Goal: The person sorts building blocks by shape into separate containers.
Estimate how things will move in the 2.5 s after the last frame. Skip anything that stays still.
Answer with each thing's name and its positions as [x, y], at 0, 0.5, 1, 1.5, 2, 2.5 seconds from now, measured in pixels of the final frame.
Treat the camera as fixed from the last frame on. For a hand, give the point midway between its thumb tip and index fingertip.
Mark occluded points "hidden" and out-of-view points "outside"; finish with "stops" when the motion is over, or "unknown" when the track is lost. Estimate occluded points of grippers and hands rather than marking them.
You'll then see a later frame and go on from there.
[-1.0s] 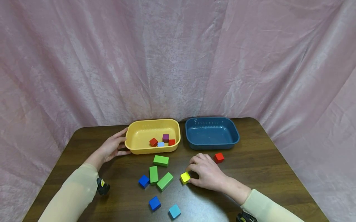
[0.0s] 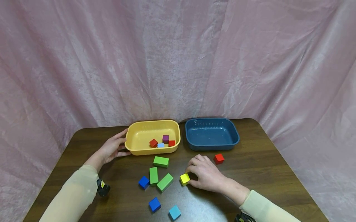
yellow cube block: [185, 179] [184, 179] [184, 173] [186, 160] [183, 151] [180, 138]
right hand: [186, 177] [185, 176] [186, 171] [187, 160] [186, 150] [183, 138]

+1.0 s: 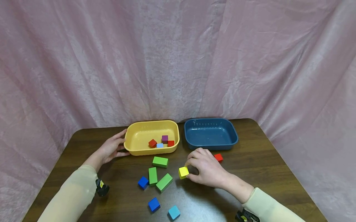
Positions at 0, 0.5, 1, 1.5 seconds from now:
yellow cube block: [184, 173] [185, 161] [182, 151] [179, 138]
right hand: [185, 171] [186, 160] [185, 151] [182, 138]

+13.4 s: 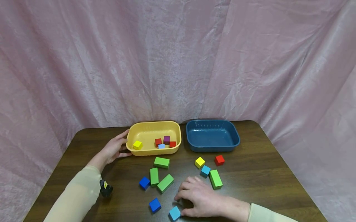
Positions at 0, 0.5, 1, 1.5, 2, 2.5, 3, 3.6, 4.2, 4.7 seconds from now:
light blue cube block: [175, 213] [175, 213] [175, 213] [174, 214] [174, 214] [174, 207] [175, 200] [177, 191] [178, 180] [177, 172]
right hand: [176, 206] [176, 210] [175, 210] [175, 211] [174, 210] [175, 204] [176, 199] [179, 189] [180, 179] [179, 172]

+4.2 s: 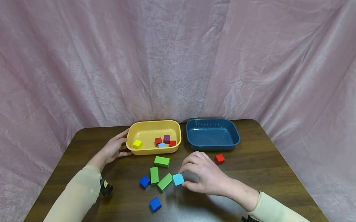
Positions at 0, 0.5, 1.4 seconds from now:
light blue cube block: [178, 179] [177, 171] [176, 149]
right hand: [180, 178] [179, 171] [178, 149]

